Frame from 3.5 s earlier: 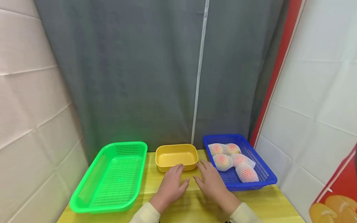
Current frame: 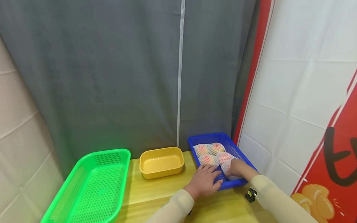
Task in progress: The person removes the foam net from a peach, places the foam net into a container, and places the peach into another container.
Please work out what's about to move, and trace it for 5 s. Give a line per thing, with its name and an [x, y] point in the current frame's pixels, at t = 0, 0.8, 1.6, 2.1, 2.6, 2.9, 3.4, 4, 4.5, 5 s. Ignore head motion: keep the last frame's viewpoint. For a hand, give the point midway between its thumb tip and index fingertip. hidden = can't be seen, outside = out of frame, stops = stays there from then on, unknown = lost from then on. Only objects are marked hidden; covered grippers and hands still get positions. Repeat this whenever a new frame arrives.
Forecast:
pink-orange peach: [229, 172] [228, 171] [194, 169] [175, 178] [170, 183] [168, 189] [167, 192] [167, 190] [170, 190] [170, 189]
white foam net: [229, 173] [230, 173] [191, 169] [173, 178] [168, 183] [166, 189] [164, 192] [166, 190] [170, 190] [170, 189]
left hand: [223, 178] [209, 174] [162, 178] [155, 178] [154, 179] [156, 181] [157, 183] [159, 182] [156, 184] [157, 186]
right hand: [231, 173] [222, 165] [191, 173] [173, 182] [169, 187] [167, 194] [166, 197] [163, 190] [174, 183] [171, 186]

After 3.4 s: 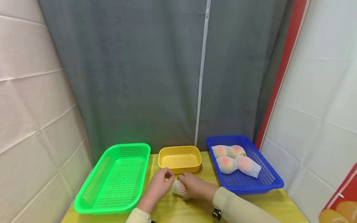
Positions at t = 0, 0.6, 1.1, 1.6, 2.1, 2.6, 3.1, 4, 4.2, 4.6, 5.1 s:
pink-orange peach: [182, 188] [183, 186] [185, 186] [185, 186] [185, 186] [185, 181] [189, 170] [189, 169] [190, 170] [188, 171] [186, 172]
white foam net: [180, 188] [181, 186] [185, 186] [185, 186] [185, 186] [185, 180] [188, 170] [188, 169] [188, 170] [187, 171] [186, 172]
left hand: [173, 179] [175, 178] [172, 180] [173, 182] [173, 182] [171, 179] [169, 173] [175, 171] [177, 171] [179, 172] [182, 174]
right hand: [181, 194] [179, 187] [189, 181] [187, 184] [184, 188] [184, 182] [187, 171] [188, 169] [188, 170] [186, 172] [185, 174]

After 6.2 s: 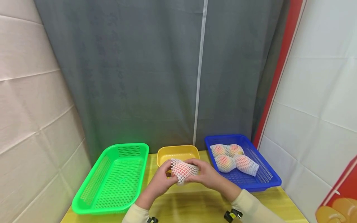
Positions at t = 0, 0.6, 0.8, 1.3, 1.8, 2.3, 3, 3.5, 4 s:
pink-orange peach: [180, 170] [176, 170] [175, 171] [175, 172] stops
white foam net: [184, 170] [185, 170] [187, 172] [190, 176] [191, 173] [189, 162] [181, 150] [180, 147] [181, 147]
right hand: [183, 173] [189, 173] [192, 176] [194, 179] [196, 175] [194, 162] [187, 150] stops

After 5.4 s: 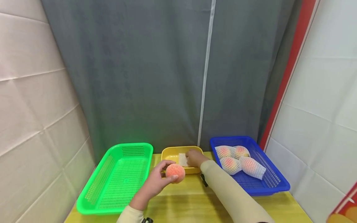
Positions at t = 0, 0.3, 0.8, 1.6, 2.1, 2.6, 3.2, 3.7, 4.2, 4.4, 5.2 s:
pink-orange peach: [175, 173] [174, 173] [172, 171] [163, 168] [148, 160] [132, 151] [120, 147] [123, 154] [122, 156] stops
left hand: [176, 172] [175, 171] [172, 170] [164, 166] [148, 159] [130, 148] [117, 146] [119, 156] unknown
right hand: [187, 161] [186, 157] [188, 165] [191, 185] [192, 188] [191, 192] [193, 194] [192, 196] [192, 199] [192, 201] [191, 205]

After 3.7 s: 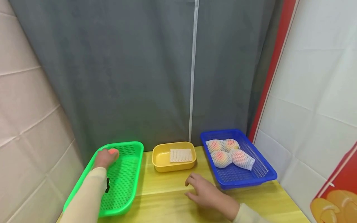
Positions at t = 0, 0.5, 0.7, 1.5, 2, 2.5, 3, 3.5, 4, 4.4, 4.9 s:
right hand: [185, 193] [185, 195] [185, 197] [184, 202] [186, 197] [188, 192] [189, 191] [190, 188] [209, 172] [224, 163] [233, 156]

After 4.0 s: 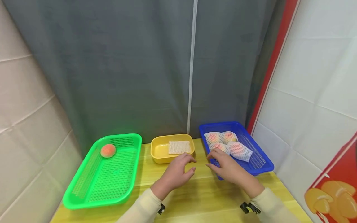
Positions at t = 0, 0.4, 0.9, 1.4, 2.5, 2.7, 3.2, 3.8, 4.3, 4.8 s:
peach wrapped in white foam net: [239, 151] [239, 151] [239, 151] [239, 151] [233, 149] [233, 149] [233, 149] [236, 143] [233, 143] hidden
left hand: [196, 167] [214, 165] [231, 165] [234, 163] [234, 165] [233, 165] [233, 166] stops
right hand: [207, 164] [222, 156] [231, 149] [234, 145] [235, 153] [235, 154] [235, 150] [238, 143] [231, 144] unknown

